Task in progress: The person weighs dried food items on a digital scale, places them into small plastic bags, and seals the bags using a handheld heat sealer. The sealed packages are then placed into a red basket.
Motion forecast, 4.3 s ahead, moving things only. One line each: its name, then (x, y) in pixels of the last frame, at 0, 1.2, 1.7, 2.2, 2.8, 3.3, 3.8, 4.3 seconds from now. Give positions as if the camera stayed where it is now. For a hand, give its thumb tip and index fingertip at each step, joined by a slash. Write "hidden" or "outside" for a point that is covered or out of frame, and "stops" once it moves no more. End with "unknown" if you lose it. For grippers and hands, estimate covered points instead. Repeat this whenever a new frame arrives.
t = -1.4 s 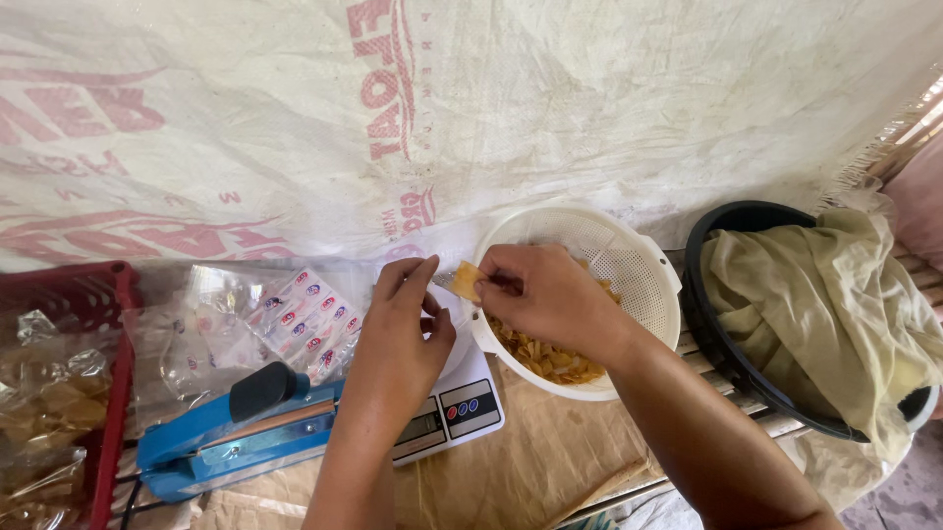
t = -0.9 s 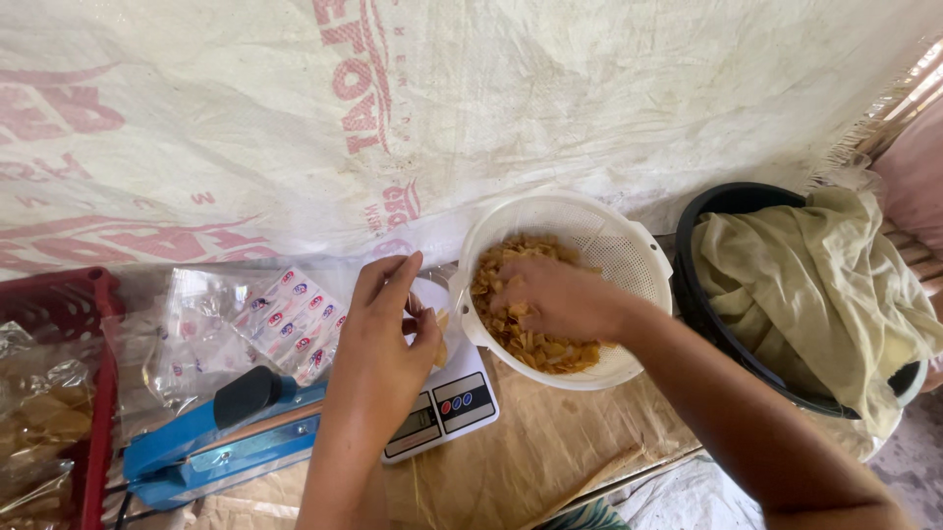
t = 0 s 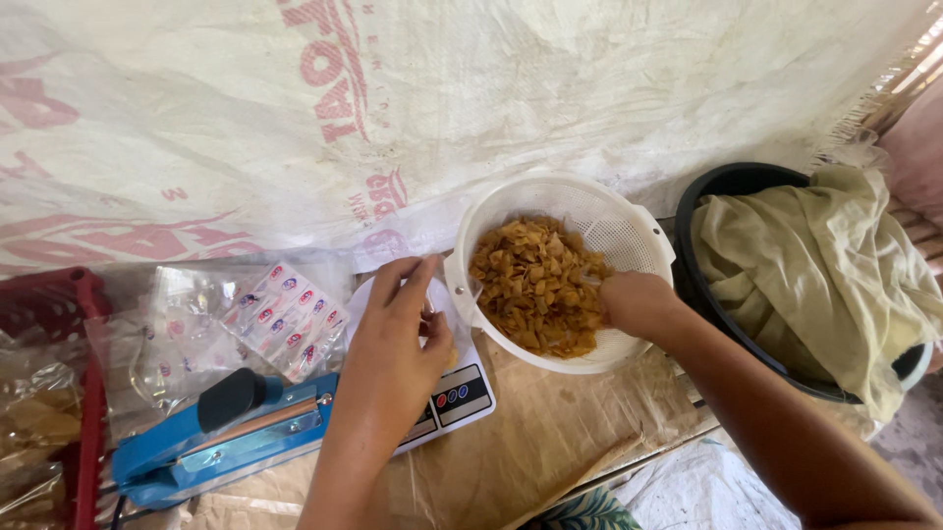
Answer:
small clear plastic bag: (435, 321) (433, 319) (434, 319) (441, 319) (431, 318) (428, 313) (424, 327) (435, 362)
left hand: (442, 324)/(435, 261) (426, 320)/(411, 260) (429, 321)/(417, 261) (439, 325)/(433, 264) (421, 323)/(406, 263) (418, 323)/(403, 261) (415, 322)/(398, 261) (425, 362)/(401, 305)
right hand: (605, 322)/(610, 312) (541, 299)/(533, 298) (536, 286)/(538, 277) (509, 253)/(510, 250) (496, 308)/(483, 283) (556, 260)/(546, 244) (563, 278)/(548, 267) (544, 296)/(536, 278)

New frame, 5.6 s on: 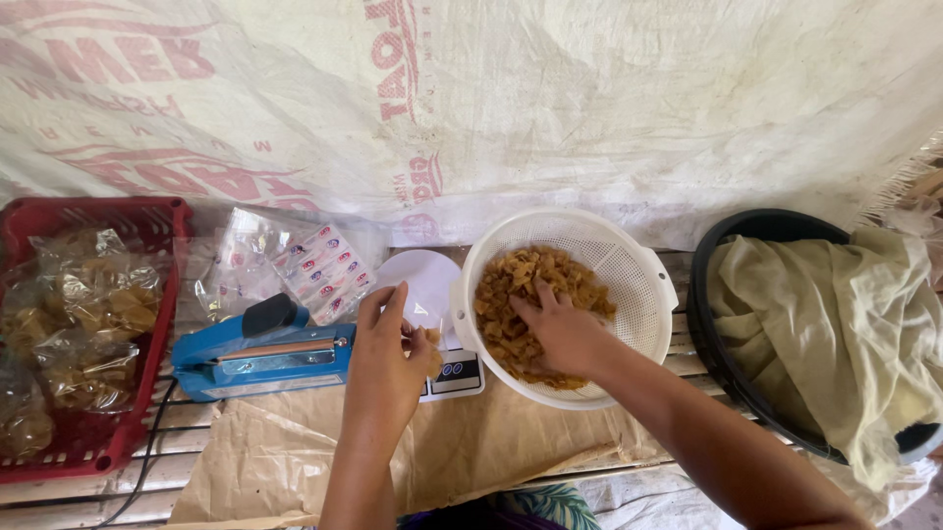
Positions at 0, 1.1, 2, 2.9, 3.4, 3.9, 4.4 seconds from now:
right hand: (541, 358)/(511, 290) (524, 305)/(515, 247) (525, 317)/(508, 306) (531, 314)/(525, 308) (514, 331)/(509, 318) (515, 329)/(506, 317) (529, 295)/(530, 293)

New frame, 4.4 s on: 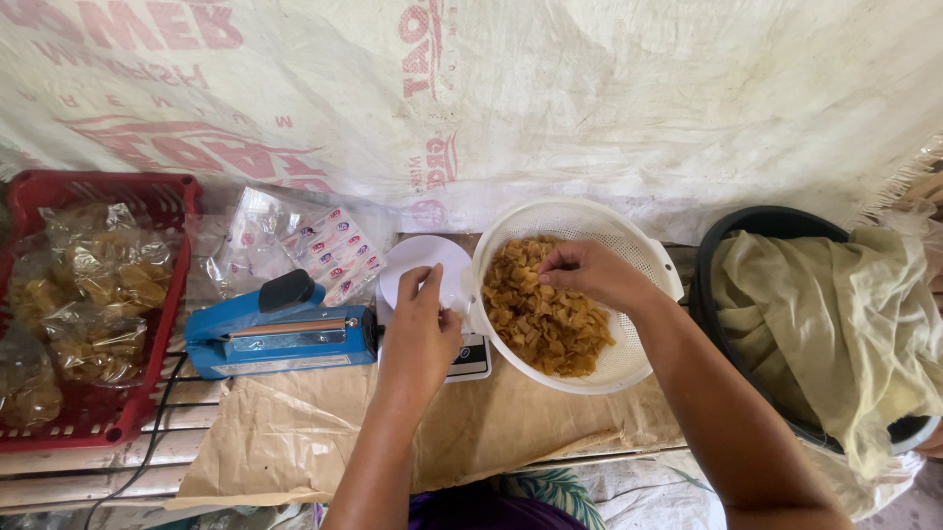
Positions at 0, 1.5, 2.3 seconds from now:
left hand: (446, 316)/(436, 269) (429, 289)/(418, 246) (459, 303)/(444, 255)
right hand: (539, 279)/(540, 278) (550, 252)/(540, 248) (518, 251)/(515, 242)

